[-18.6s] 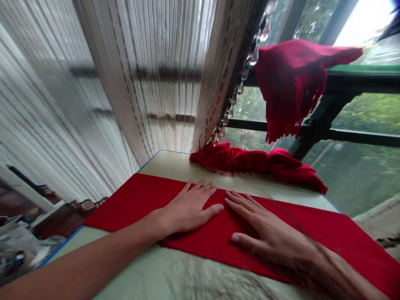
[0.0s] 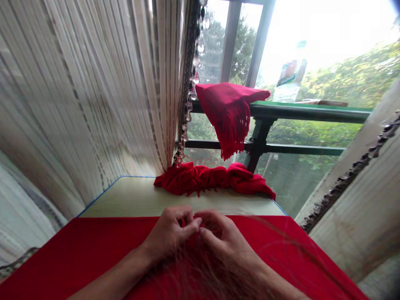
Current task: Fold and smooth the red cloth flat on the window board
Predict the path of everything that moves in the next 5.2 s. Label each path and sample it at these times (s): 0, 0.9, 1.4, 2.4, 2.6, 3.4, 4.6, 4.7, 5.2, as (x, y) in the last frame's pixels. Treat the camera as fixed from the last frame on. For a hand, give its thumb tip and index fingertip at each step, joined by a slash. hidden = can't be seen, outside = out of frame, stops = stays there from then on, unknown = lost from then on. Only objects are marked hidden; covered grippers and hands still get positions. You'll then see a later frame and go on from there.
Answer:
long folded red cloth: (197, 258) (196, 260) (197, 259) (197, 260) (197, 260) (184, 267) stops
left hand: (198, 220)/(187, 230) (196, 218)/(183, 229) (197, 217)/(184, 229) (200, 216)/(187, 229) (200, 213)/(190, 227) (192, 209)/(182, 225) (187, 217)/(190, 219) (186, 216)/(189, 217) (169, 173)/(180, 180)
right hand: (201, 229)/(194, 220) (202, 225)/(197, 230) (205, 222)/(200, 227) (207, 216)/(206, 225) (210, 218)/(201, 217) (205, 229)/(197, 230) (205, 221)/(202, 217) (205, 222)/(202, 218) (204, 225)/(201, 219)

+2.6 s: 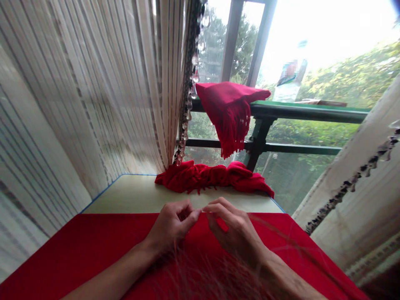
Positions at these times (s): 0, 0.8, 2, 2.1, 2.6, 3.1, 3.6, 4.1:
long folded red cloth: (198, 254) (185, 260) stops
left hand: (200, 209)/(191, 223) (192, 205)/(182, 221) (188, 213)/(190, 215) (187, 213)/(189, 213) (170, 170)/(180, 178) (186, 224)/(193, 213) (197, 256)/(196, 218) (196, 257)/(196, 218)
right hand: (210, 214)/(201, 213) (205, 224)/(197, 226) (205, 217)/(202, 214) (205, 218)/(202, 214) (204, 221)/(201, 216) (205, 218)/(200, 214) (208, 217)/(201, 215) (251, 242)/(244, 217)

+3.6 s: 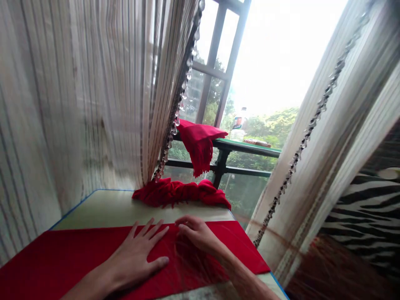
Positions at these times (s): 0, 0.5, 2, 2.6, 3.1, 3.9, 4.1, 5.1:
left hand: (169, 259)/(171, 229) (168, 260)/(170, 229) (170, 268)/(171, 231) (149, 170)/(154, 168) (170, 251)/(170, 225) (171, 257)/(169, 226) stops
right hand: (180, 225)/(175, 225) (211, 244)/(208, 226) (235, 238)/(231, 225) (167, 247)/(168, 227) (169, 246)/(170, 225) (174, 245)/(174, 221) (174, 246)/(173, 223) (175, 241)/(173, 221)

